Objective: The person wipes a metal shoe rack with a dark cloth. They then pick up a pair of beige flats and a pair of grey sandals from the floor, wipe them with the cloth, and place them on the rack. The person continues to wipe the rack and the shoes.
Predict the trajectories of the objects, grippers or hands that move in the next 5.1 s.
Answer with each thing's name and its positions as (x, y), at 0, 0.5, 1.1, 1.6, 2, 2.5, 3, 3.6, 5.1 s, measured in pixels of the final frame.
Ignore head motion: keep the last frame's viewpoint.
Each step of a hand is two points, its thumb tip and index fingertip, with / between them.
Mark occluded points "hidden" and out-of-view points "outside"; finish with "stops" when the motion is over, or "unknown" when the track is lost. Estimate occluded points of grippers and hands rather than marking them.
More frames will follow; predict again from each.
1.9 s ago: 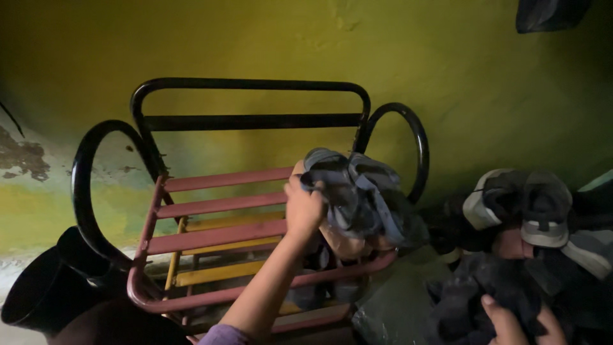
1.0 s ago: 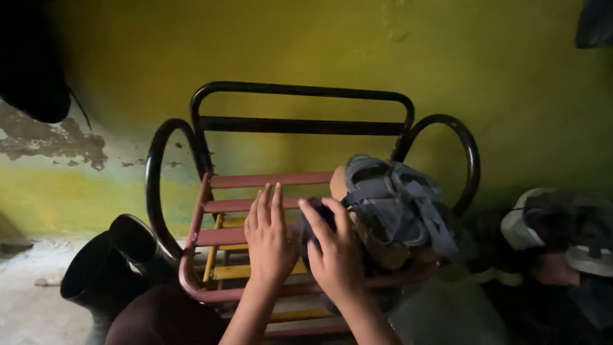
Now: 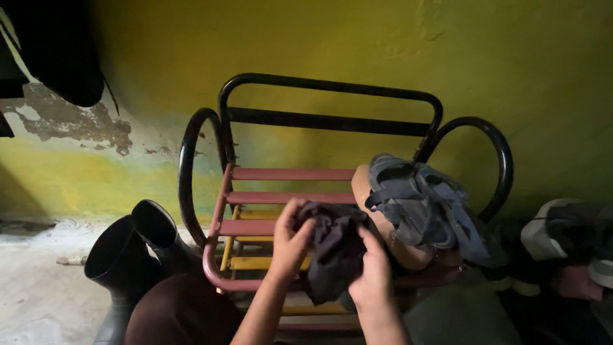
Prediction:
dark cloth: (333, 249) (331, 252) (314, 244) (302, 220) (353, 225) (313, 268) (333, 284) (314, 268) (320, 260)
left hand: (315, 221)/(313, 208) (323, 238)/(328, 226) (279, 189)/(268, 173) (274, 203)/(265, 189) (286, 211)/(274, 195) (286, 212)/(274, 198) (278, 207)/(269, 196) (307, 225)/(302, 206) (338, 253)/(331, 249)
right hand: (361, 228)/(349, 220) (332, 219)/(331, 201) (267, 226)/(276, 205) (307, 234)/(297, 219) (351, 245)/(358, 218) (314, 283)/(315, 242) (332, 288)/(331, 265) (322, 273)/(314, 247) (311, 251)/(312, 238)

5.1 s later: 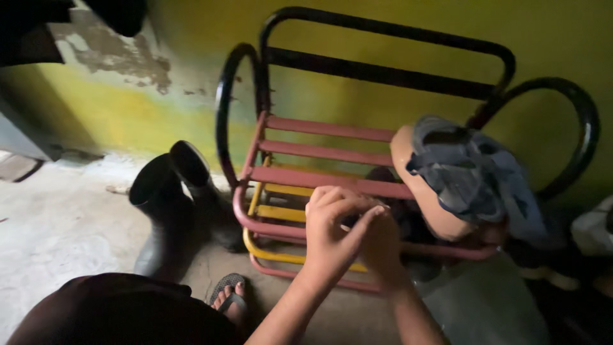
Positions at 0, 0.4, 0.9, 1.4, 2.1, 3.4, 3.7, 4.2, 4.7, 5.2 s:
dark cloth: (352, 220) (345, 212) (364, 200) (352, 152) (337, 161) (309, 144) (324, 150) (330, 154) (331, 155) (345, 153)
left hand: (378, 213)/(370, 208) (327, 203)/(327, 199) (339, 257)/(351, 241) (307, 158)/(296, 137) (291, 145)/(276, 130) (296, 150)/(280, 138) (298, 151)/(284, 141) (299, 153)/(287, 145) stops
right hand: (344, 210)/(346, 197) (349, 224)/(344, 198) (362, 212)/(363, 182) (345, 161)/(365, 135) (292, 157)/(289, 149) (318, 144)/(308, 135) (326, 157)/(332, 138) (334, 166)/(339, 144) (338, 164)/(341, 145) (348, 159)/(355, 144)

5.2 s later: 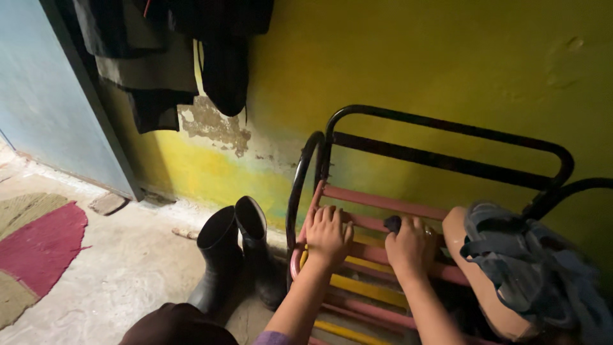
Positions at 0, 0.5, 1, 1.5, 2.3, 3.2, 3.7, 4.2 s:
dark cloth: (393, 224) (390, 223) (391, 224) (382, 228) (393, 228) (384, 231) (395, 229) (384, 234)
right hand: (395, 231)/(403, 216) (394, 231)/(399, 219) (395, 233)/(400, 217) (394, 238)/(386, 219) (403, 233)/(399, 221) (399, 237)/(388, 221) (402, 237)/(404, 224) (397, 241)/(386, 222)

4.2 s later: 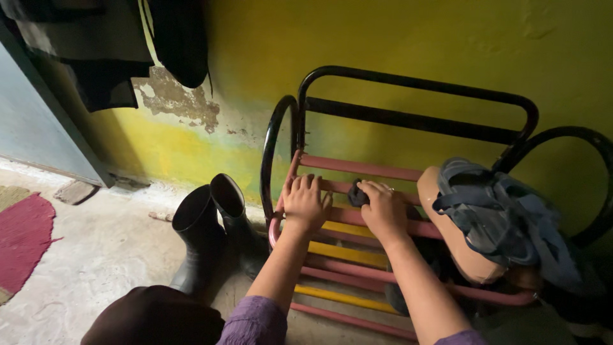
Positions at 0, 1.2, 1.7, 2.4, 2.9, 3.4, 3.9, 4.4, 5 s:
dark cloth: (358, 195) (356, 193) (368, 192) (382, 198) (382, 197) (337, 194) (328, 187) (342, 191) (352, 194)
left hand: (330, 194)/(316, 174) (329, 194)/(317, 175) (330, 194)/(317, 175) (378, 213)/(388, 181) (368, 204)/(382, 194) (310, 192)/(319, 175) (308, 187)/(302, 171) (324, 195)/(320, 184) (331, 198)/(334, 181)
right hand: (371, 201)/(360, 183) (369, 200)/(359, 182) (376, 197)/(372, 184) (384, 193)/(394, 174) (380, 200)/(389, 181) (376, 202)/(380, 186) (376, 202)/(376, 193) (375, 202)/(374, 196) (374, 201)/(374, 189)

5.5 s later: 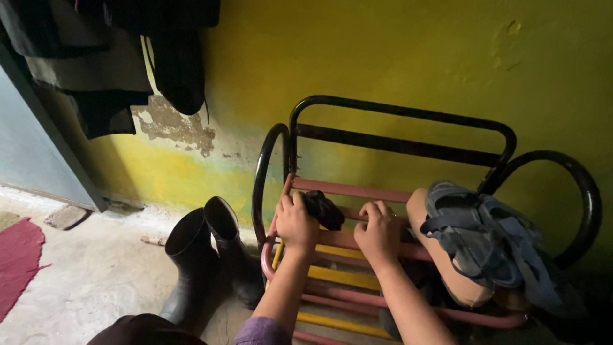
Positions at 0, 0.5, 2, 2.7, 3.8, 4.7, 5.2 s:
right hand: (368, 222)/(365, 215) (360, 220)/(375, 197) (361, 220)/(367, 207) stops

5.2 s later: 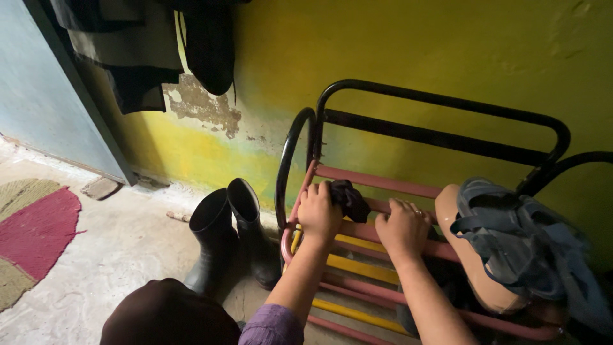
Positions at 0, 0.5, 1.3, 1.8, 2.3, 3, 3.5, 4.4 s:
dark cloth: (349, 199) (349, 199) (358, 204) (337, 196) (353, 202) (343, 198) (357, 204) (355, 204)
left hand: (333, 204)/(327, 186) (333, 205)/(326, 188) (344, 206)/(339, 188) (323, 198)/(315, 169) (346, 212)/(340, 186) (333, 200)/(323, 186) (342, 208)/(339, 193) (339, 206)/(338, 191)

